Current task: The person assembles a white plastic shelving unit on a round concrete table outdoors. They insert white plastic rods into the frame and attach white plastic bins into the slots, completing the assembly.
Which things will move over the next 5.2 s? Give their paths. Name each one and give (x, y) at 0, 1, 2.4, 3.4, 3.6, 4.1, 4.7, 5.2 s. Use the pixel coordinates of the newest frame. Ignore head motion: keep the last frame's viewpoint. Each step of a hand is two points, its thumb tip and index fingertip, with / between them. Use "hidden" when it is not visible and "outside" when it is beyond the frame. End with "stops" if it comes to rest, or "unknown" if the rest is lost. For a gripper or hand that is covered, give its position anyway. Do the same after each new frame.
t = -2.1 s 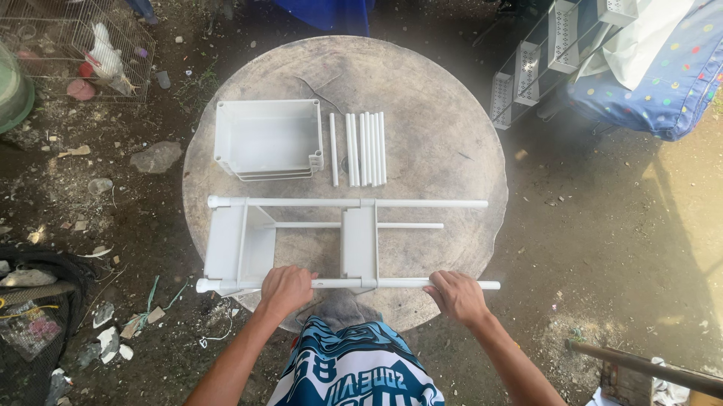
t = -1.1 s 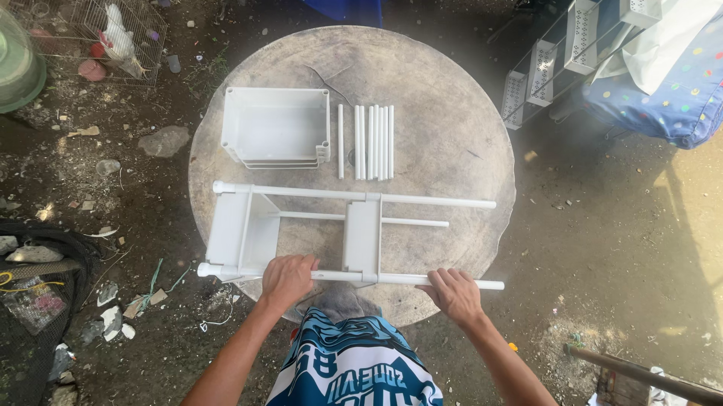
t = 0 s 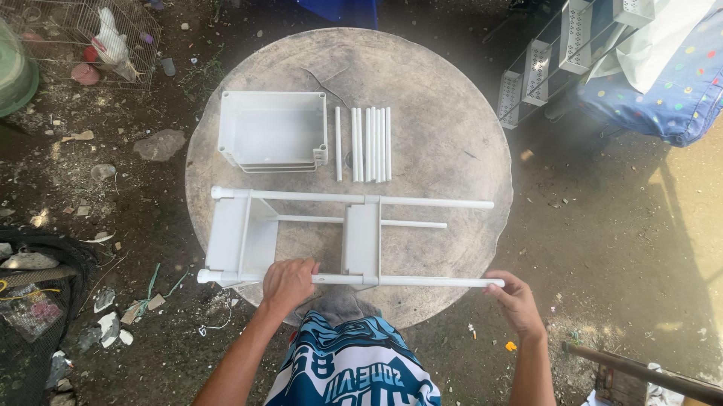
right hand: (488, 286)/(485, 279) (494, 282)/(487, 281) (407, 283)/(406, 267) (446, 291)/(445, 279) (446, 286)/(449, 276) (441, 292)/(438, 281) (446, 289)/(449, 282) (446, 292)/(452, 281)

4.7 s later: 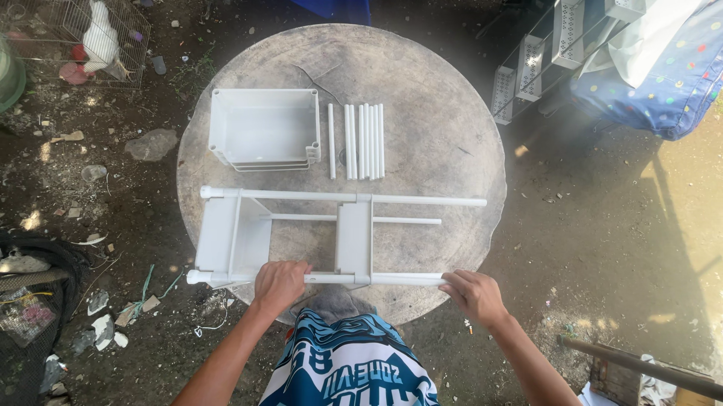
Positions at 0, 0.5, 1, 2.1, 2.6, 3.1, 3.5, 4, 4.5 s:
right hand: (442, 285)/(445, 278) (442, 288)/(448, 277) (443, 282)/(447, 283) (446, 282)/(449, 279) (446, 284)/(446, 275) (451, 280)/(455, 274) (452, 276)/(458, 275) (455, 274)/(459, 264) (460, 279)/(465, 278)

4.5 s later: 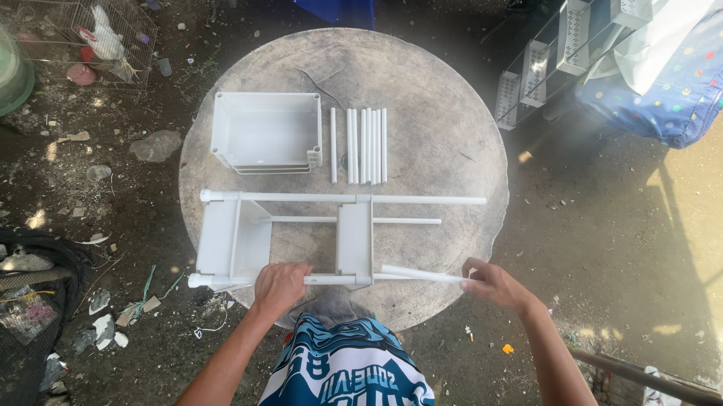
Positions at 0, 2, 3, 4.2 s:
white plastic rod: (437, 276) (393, 149) stops
white plastic rod: (429, 200) (429, 200) (439, 214) (433, 213)
right hand: (462, 285)/(468, 284) (406, 167)/(410, 160) (428, 215)/(440, 208) (424, 210)/(436, 215)

